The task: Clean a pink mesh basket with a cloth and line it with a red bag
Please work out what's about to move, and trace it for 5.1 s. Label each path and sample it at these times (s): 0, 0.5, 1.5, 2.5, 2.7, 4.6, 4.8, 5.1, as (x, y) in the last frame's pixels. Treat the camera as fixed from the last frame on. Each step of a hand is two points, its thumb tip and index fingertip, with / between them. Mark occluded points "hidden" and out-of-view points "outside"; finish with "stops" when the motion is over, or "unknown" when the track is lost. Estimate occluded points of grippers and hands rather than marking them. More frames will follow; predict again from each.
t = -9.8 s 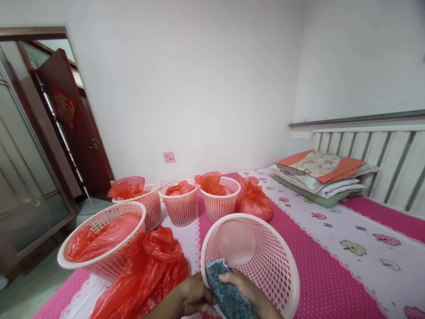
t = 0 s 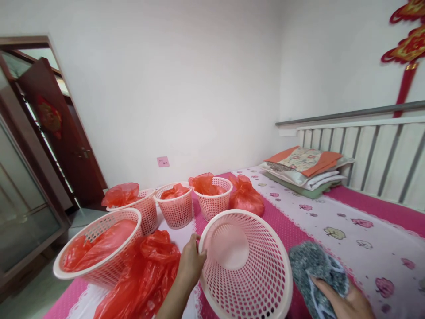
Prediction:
pink mesh basket: (243, 262) (245, 258) (233, 262) (235, 262) (234, 258) hidden (226, 253) (227, 250)
gray-blue cleaning cloth: (317, 275) (311, 272) (220, 229) hidden hidden hidden hidden hidden
left hand: (203, 251)/(204, 243) (211, 229)/(215, 222) (211, 251)/(218, 246) (204, 246)/(210, 235) (199, 243)/(204, 237) unknown
right hand: (313, 273)/(315, 270) (305, 265)/(305, 262) (225, 229)/(218, 227) unknown

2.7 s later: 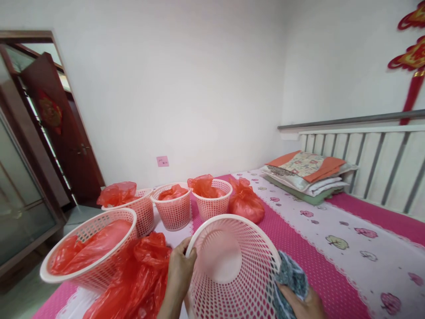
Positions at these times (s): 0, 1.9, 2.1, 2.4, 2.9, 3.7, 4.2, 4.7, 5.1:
pink mesh basket: (232, 269) hidden (224, 263) (226, 261) (232, 255) stops
gray-blue cleaning cloth: hidden hidden hidden hidden (278, 293) (293, 300) (288, 296) (275, 293) (277, 314)

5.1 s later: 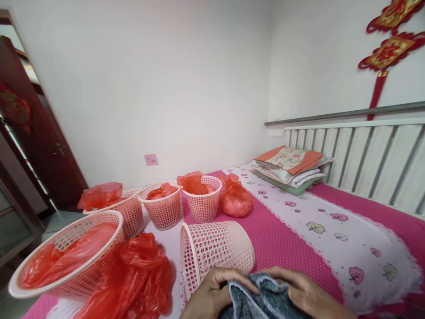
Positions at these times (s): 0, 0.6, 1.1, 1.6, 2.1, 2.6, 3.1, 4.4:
gray-blue cleaning cloth: (260, 300) (275, 279) (262, 276) (265, 276) (256, 274) (259, 278) (243, 274) (239, 281)
left hand: (250, 292)/(261, 293) (227, 257)/(229, 260) (211, 243)/(223, 248) (222, 253)/(226, 253) (214, 251)/(214, 258) (212, 244)/(210, 254) (238, 266)/(237, 267) (227, 251)/(223, 243)
right hand: (286, 288)/(270, 272) (314, 248)/(301, 232) (311, 257)/(304, 249) (313, 248)/(304, 247) (303, 254)/(301, 249) (302, 248)/(303, 253) (245, 260)/(242, 258) (232, 312)/(236, 270)

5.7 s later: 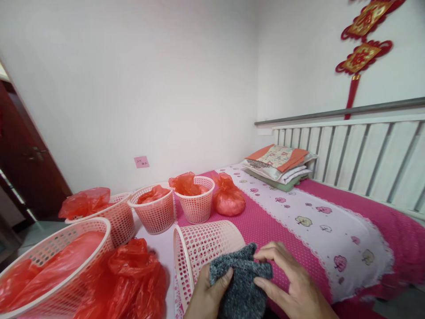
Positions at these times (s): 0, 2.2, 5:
gray-blue cleaning cloth: (242, 280) (232, 274) (224, 269)
right hand: (258, 271)/(260, 268) (258, 261)/(248, 257) (230, 301)/outside

